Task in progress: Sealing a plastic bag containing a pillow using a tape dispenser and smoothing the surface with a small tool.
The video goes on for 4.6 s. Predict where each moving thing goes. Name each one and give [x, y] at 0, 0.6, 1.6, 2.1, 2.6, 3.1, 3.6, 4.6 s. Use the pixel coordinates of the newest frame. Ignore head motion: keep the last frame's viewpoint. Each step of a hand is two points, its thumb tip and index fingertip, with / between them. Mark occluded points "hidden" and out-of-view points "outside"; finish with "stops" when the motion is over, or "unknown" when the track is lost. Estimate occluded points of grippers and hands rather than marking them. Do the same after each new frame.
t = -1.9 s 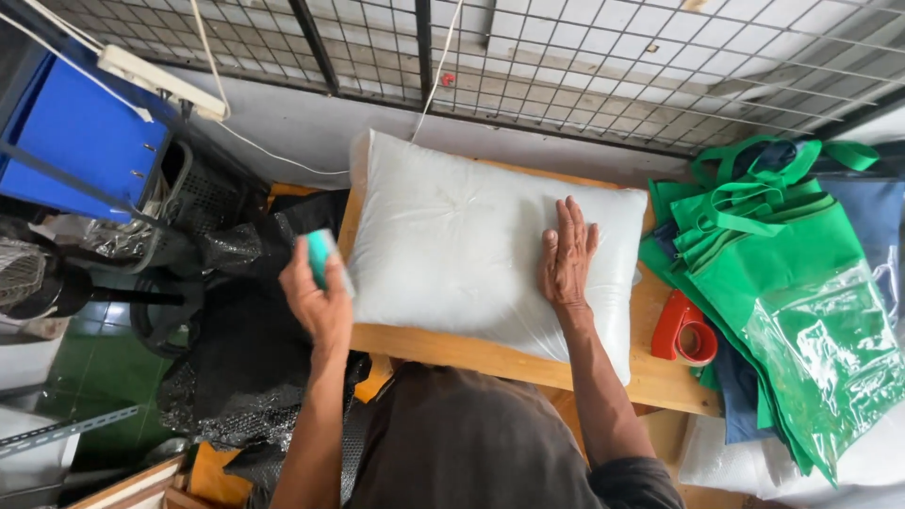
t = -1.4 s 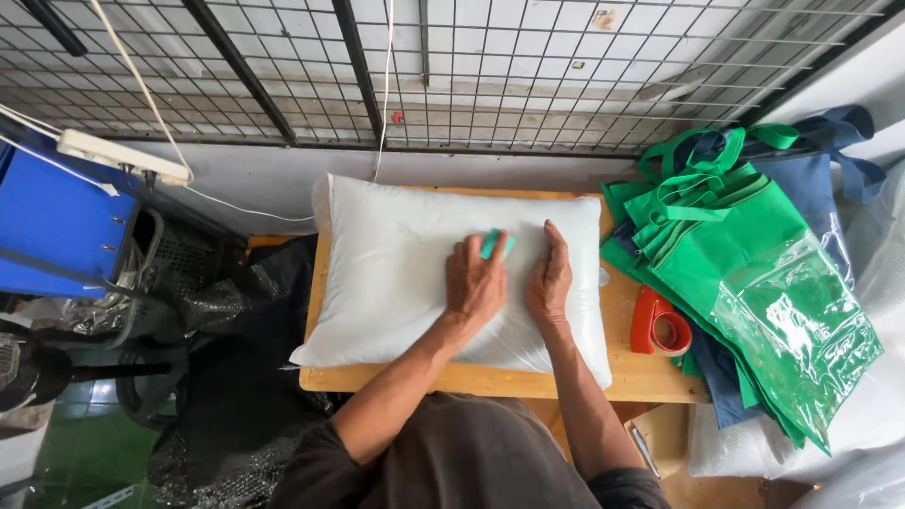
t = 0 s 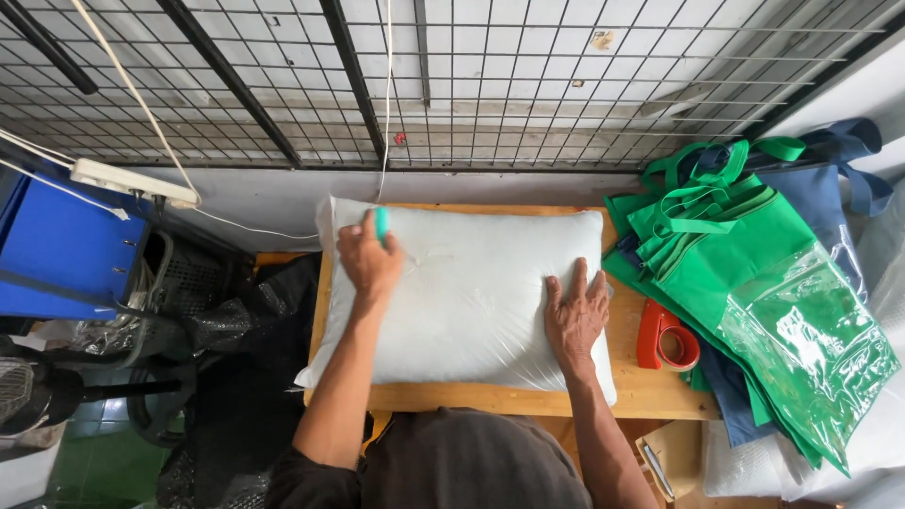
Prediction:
small teal smoothing tool: [380, 223] [438, 203] [395, 190] [372, 204] [493, 189] [503, 197] [513, 203] [328, 224]
left hand: [389, 238]/[371, 213] [445, 211]/[428, 189] [404, 202]/[386, 184] [376, 216]/[362, 208] [495, 198]/[485, 192] [357, 211]/[348, 212] [509, 214]/[502, 213] [334, 228]/[320, 224]

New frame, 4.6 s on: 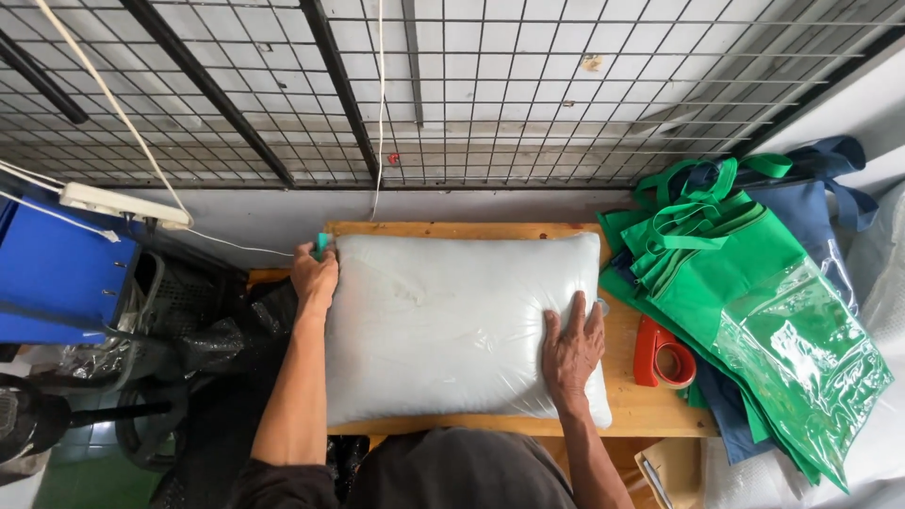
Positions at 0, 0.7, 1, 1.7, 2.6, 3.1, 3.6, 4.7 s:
small teal smoothing tool: [321, 246] [313, 390] [310, 448] [385, 351] [310, 289] [391, 231] [575, 215] [601, 369]
left hand: [327, 251]/[313, 246] [321, 398]/[307, 392] [317, 447]/[304, 444] [392, 365]/[383, 355] [412, 370]/[365, 339] [414, 365]/[363, 337] [409, 370]/[364, 338] [407, 378]/[362, 341]
right hand: [549, 312]/[579, 293] [545, 313]/[577, 292] [547, 314]/[578, 293] [390, 381]/[366, 360] [324, 290]/[306, 291] [388, 226]/[407, 239] [573, 217]/[582, 215] [596, 372]/[607, 374]

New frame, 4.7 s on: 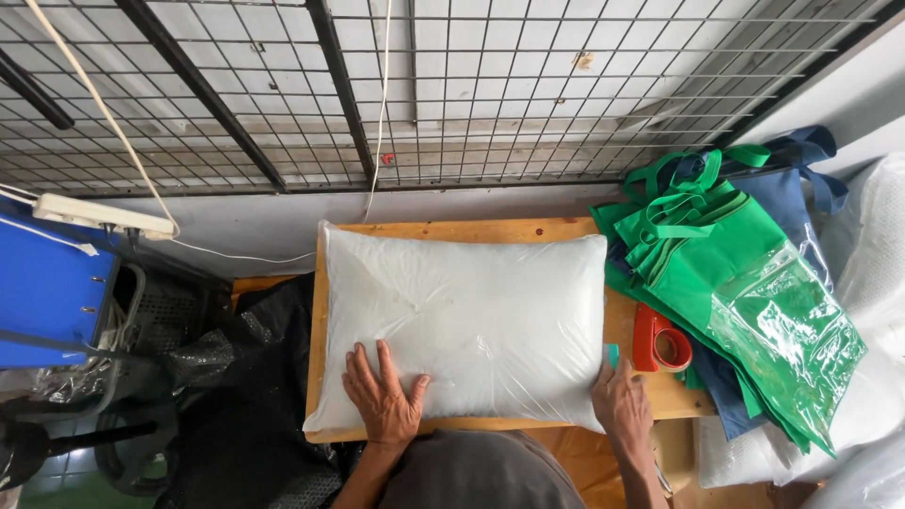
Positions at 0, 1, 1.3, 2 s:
small teal smoothing tool: [612, 356] [472, 387] [443, 401] [307, 369]
left hand: [426, 377]/[379, 343] [466, 395]/[462, 361] [441, 415]/[429, 388] [308, 382]/[320, 376]
right hand: [609, 359]/[617, 361] [465, 410]/[460, 363] [480, 322]/[488, 281] [488, 311]/[495, 275]

